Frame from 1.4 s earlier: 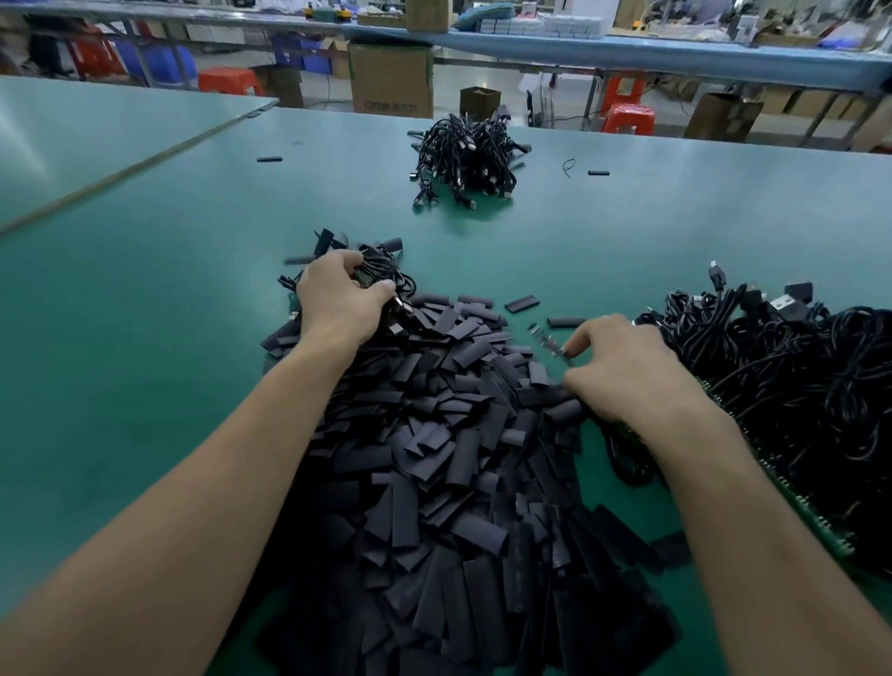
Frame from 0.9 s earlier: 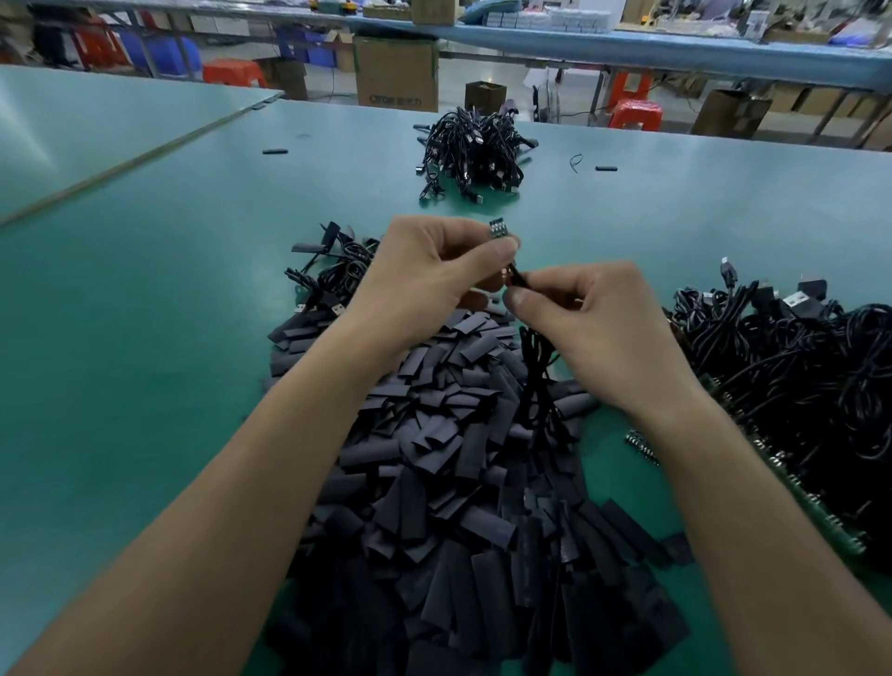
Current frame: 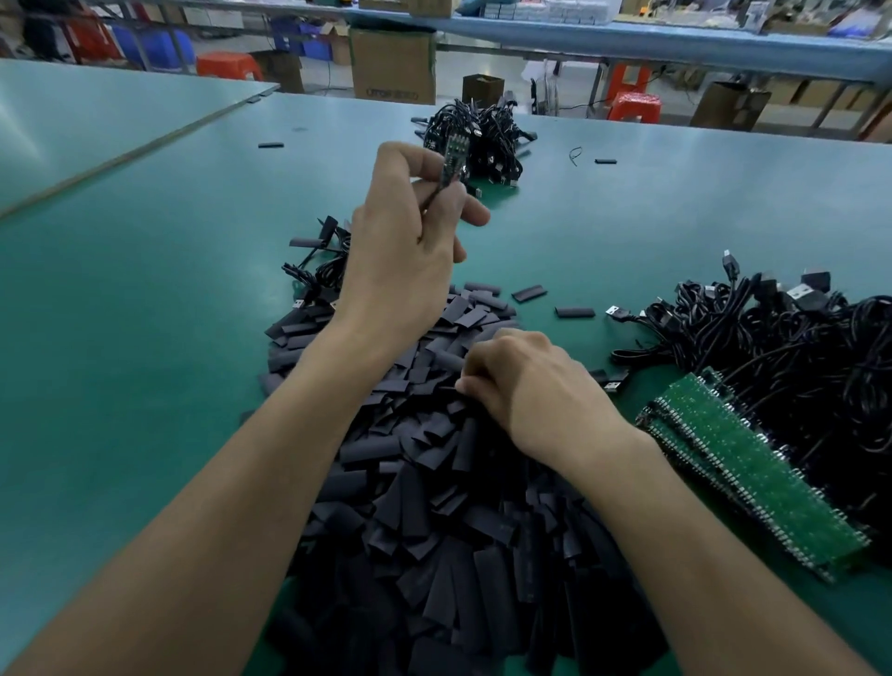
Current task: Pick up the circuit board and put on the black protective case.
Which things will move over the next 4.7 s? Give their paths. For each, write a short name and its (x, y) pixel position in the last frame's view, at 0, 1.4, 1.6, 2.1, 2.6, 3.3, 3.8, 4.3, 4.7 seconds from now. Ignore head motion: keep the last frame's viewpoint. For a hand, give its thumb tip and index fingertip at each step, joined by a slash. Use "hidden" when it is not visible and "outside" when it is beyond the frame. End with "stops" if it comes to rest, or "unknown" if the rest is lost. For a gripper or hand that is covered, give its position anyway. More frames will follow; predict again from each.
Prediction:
small circuit board with black cable: (454, 158) (512, 265) (517, 264) (521, 266) (524, 266) (520, 297) (523, 282) (524, 285) (525, 276)
black protective sleeve: hidden (561, 268) (568, 270) (566, 269) (566, 270) (553, 296) (557, 285) (555, 272) (549, 251)
left hand: (451, 184)/(453, 177) (489, 265)/(499, 263) (493, 264)/(505, 263) (499, 266)/(510, 272) (503, 268)/(513, 272) (515, 293)/(505, 283) (506, 280)/(499, 307) (508, 287)/(517, 304) (514, 279)/(523, 300)
right hand: (454, 372)/(467, 380) (540, 275)/(552, 247) (547, 270)/(558, 251) (541, 273)/(560, 245) (542, 271)/(554, 251) (521, 304)/(523, 277) (538, 288)/(546, 269) (534, 278)/(552, 233) (544, 257)/(567, 213)

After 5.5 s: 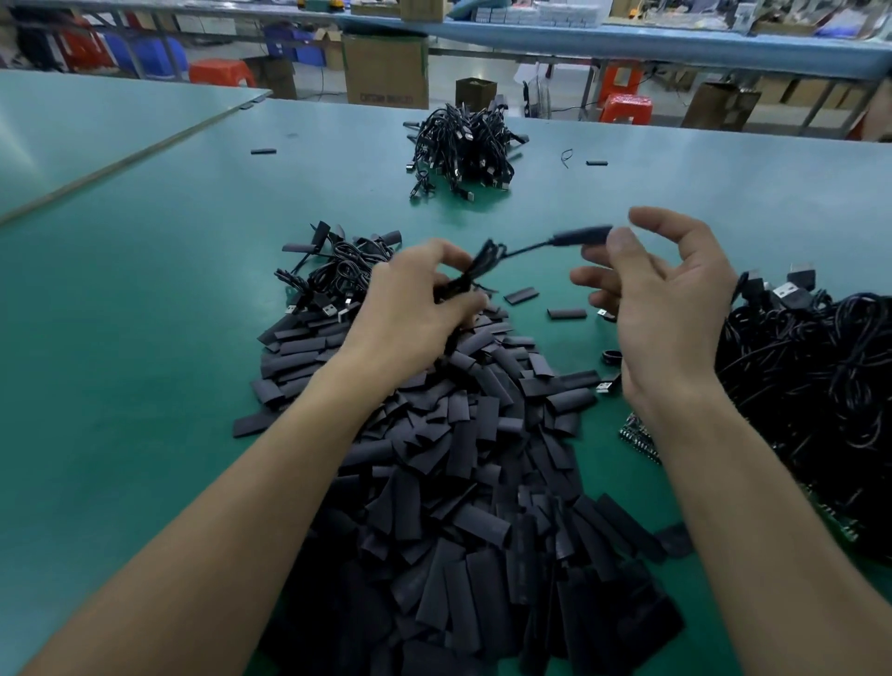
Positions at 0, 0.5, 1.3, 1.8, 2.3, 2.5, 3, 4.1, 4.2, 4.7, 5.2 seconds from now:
small circuit board with black cable: (523, 251) (378, 247) hidden hidden hidden hidden hidden hidden hidden hidden hidden
black protective sleeve: (583, 237) (389, 238) hidden hidden hidden hidden hidden hidden hidden hidden hidden
green circuit board strip with black cables: (766, 466) (766, 466) hidden hidden (578, 435) (515, 418) (512, 335) outside outside (603, 185) (529, 240)
left hand: (483, 294)/(474, 265) (384, 266)/(374, 225) (462, 331)/(457, 323) (463, 331)/(458, 322) (461, 331)/(458, 323) (461, 332)/(458, 324) (460, 334)/(459, 325) (467, 333)/(468, 336) (453, 326)/(454, 341) (435, 240)/(454, 226) (501, 248)/(485, 265)
right hand: (618, 228)/(635, 211) (493, 341)/(495, 341) (685, 409)/(649, 354) (650, 282)/(603, 246) (526, 320)/(537, 317) (497, 424)/(518, 362) (489, 335)/(531, 290) outside (486, 9)/outside (575, 205)/(596, 220) (504, 259)/(526, 282)

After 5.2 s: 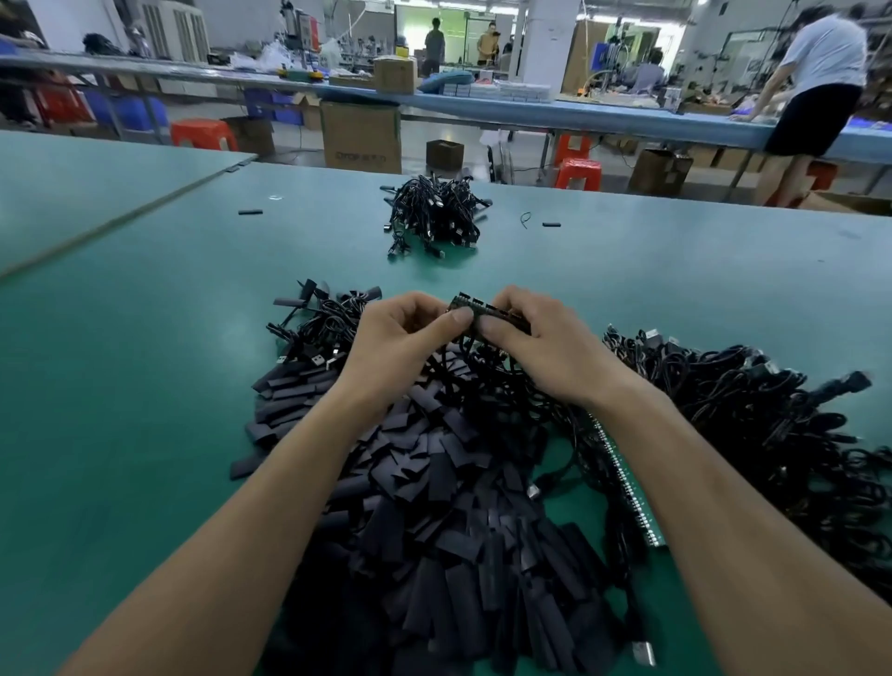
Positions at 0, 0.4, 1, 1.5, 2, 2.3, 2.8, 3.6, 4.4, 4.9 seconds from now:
green circuit board strip with black cables: (491, 311) (478, 329) (484, 346) (498, 324) (479, 361) (489, 372) stops
small circuit board with black cable: hidden hidden hidden (431, 305) (422, 263) (419, 258) (451, 284) (486, 345) (481, 332) (469, 323)
black protective sleeve: hidden hidden hidden hidden hidden hidden hidden (520, 358) (519, 334) (506, 319)
left hand: (471, 311)/(459, 323) (462, 341)/(446, 347) (471, 362)/(453, 361) (443, 304)/(440, 319) (416, 253)/(427, 269) (404, 272)/(417, 246) (431, 293)/(442, 285) (469, 344)/(471, 346) (462, 334)/(465, 337) (453, 327)/(457, 329)
right hand: (474, 318)/(491, 336) (465, 321)/(468, 332) (459, 351)/(464, 362) (482, 322)/(482, 326) (458, 353)/(471, 355) (436, 424)/(426, 400) (421, 457)/(427, 423) (511, 350)/(523, 336) (504, 331)/(508, 321) (488, 323)/(490, 301)

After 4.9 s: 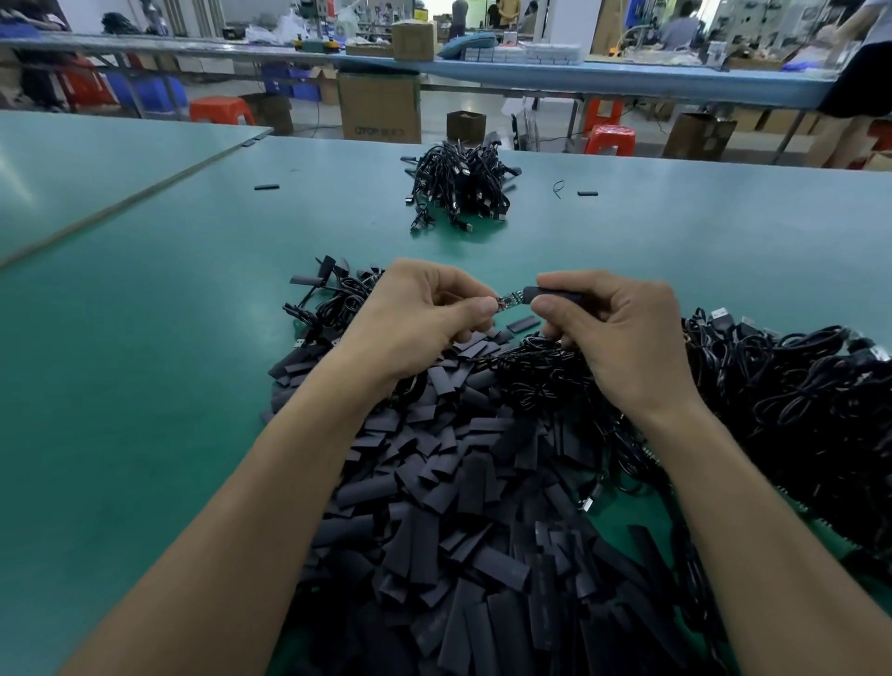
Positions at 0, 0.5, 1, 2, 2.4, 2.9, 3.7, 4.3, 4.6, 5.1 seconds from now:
green circuit board strip with black cables: (537, 351) (537, 351) (537, 351) (537, 351) (537, 351) (537, 351) (537, 351) (537, 351) (519, 346) (537, 312)
small circuit board with black cable: (509, 300) (514, 315) (516, 316) (515, 316) (518, 299) (518, 297) (518, 302) (529, 272) (389, 209) hidden
black protective sleeve: (553, 295) (546, 316) (552, 316) (550, 309) (543, 279) (543, 277) (538, 279) (582, 252) (405, 182) (401, 225)
left hand: (490, 305)/(495, 307) (507, 312)/(492, 307) (515, 313)/(492, 329) (508, 319)/(500, 345) (509, 304)/(509, 341) (513, 303)/(516, 343) (520, 306)/(519, 341) (494, 322)/(492, 312) (385, 247)/(379, 252) (469, 294)/(466, 274)
right hand: (531, 300)/(534, 274) (524, 315)/(524, 299) (520, 318)/(521, 299) (526, 312)/(532, 282) (537, 282)/(559, 237) (550, 274)/(563, 236) (525, 280)/(549, 256) (585, 252)/(616, 239) (494, 353)/(490, 314) (553, 310)/(543, 317)

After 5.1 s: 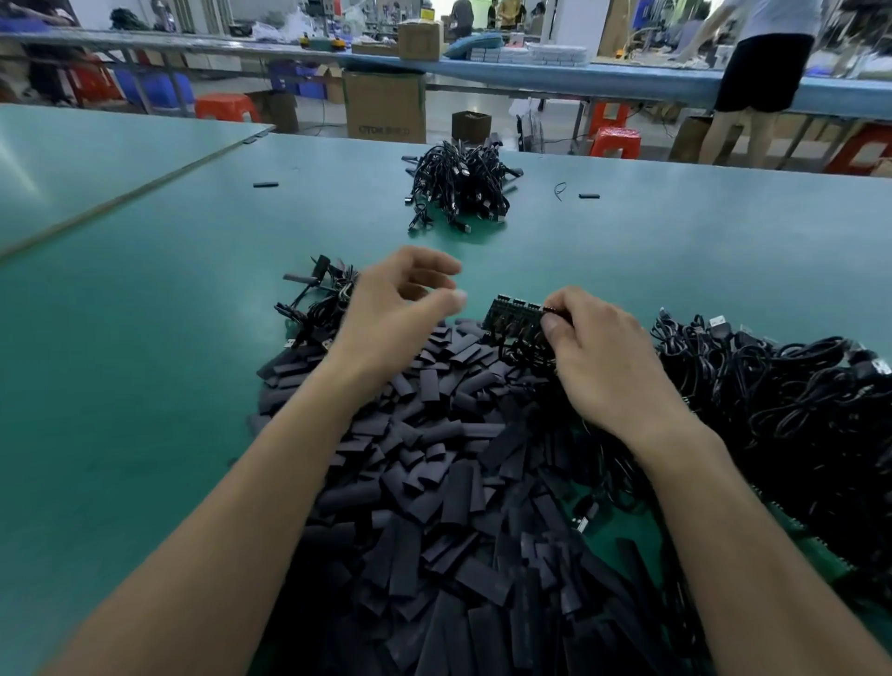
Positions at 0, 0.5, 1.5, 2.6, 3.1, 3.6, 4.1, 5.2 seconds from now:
green circuit board strip with black cables: (527, 318) (527, 329) (621, 288) (519, 338) stops
black protective sleeve: (392, 226) (387, 273) hidden hidden hidden hidden hidden hidden
small circuit board with black cable: hidden hidden (377, 212) (389, 199) (403, 203) (487, 263) (495, 290) (505, 286)
black protective sleeve: hidden hidden hidden hidden hidden (517, 291) (549, 292) (552, 290)
left hand: (460, 297)/(458, 277) (502, 331)/(495, 329) (387, 216)/(391, 218) (382, 222)/(384, 212) (391, 211)/(401, 193) (459, 262)/(474, 250) (470, 289)/(484, 280) (482, 292)/(491, 287)
right hand: (547, 315)/(537, 322) (519, 326)/(516, 329) (636, 272)/(642, 271) (404, 437)/(384, 397) (429, 385)/(424, 387) (505, 306)/(530, 303) (541, 287)/(568, 289) (530, 294)/(542, 273)

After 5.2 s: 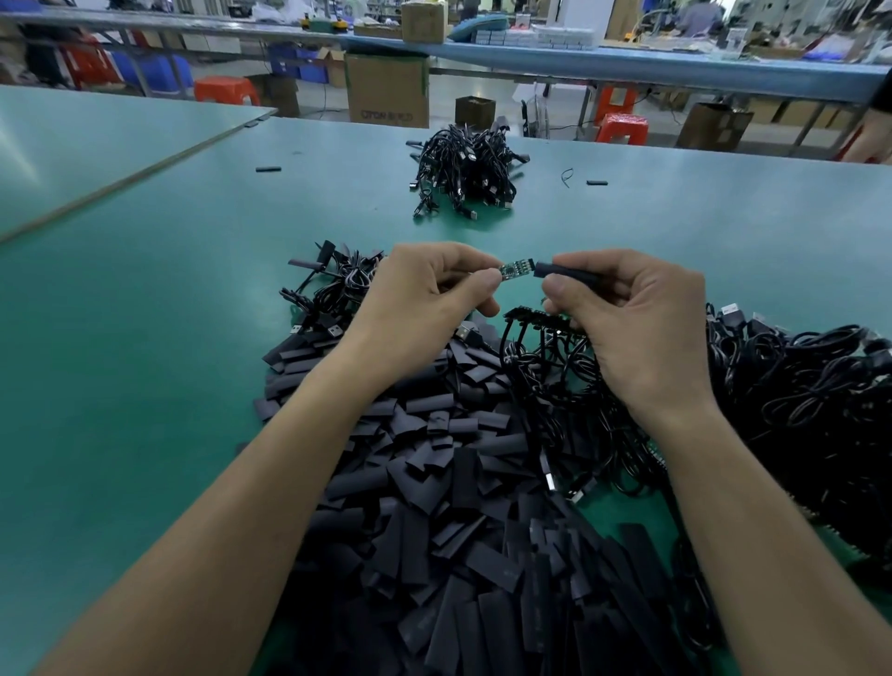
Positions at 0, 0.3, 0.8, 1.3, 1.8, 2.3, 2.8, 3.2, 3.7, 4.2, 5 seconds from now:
small circuit board with black cable: (516, 269) (517, 272) (519, 298) (521, 288) (523, 283) (521, 280) (525, 280) (528, 287) (526, 290) (517, 284) (421, 159)
black protective sleeve: (564, 273) (562, 275) (555, 299) (561, 285) (563, 285) (560, 283) (563, 278) (566, 286) (559, 276) (543, 262) (441, 112)
left hand: (492, 275)/(501, 271) (499, 277)/(510, 275) (511, 296)/(505, 284) (512, 291)/(508, 284) (508, 282)/(510, 283) (503, 275)/(501, 288) (509, 277)/(505, 301) (512, 287)/(507, 303) (515, 297)/(521, 314) (514, 288)/(522, 303) (417, 242)/(416, 241)
right hand: (541, 277)/(554, 256) (533, 286)/(554, 249) (522, 309)/(527, 276) (532, 293)/(544, 260) (540, 281)/(542, 266) (537, 279)/(541, 264) (537, 279)/(548, 246) (545, 277)/(547, 267) (534, 275)/(559, 230) (554, 256)/(562, 225) (539, 274)/(551, 239)

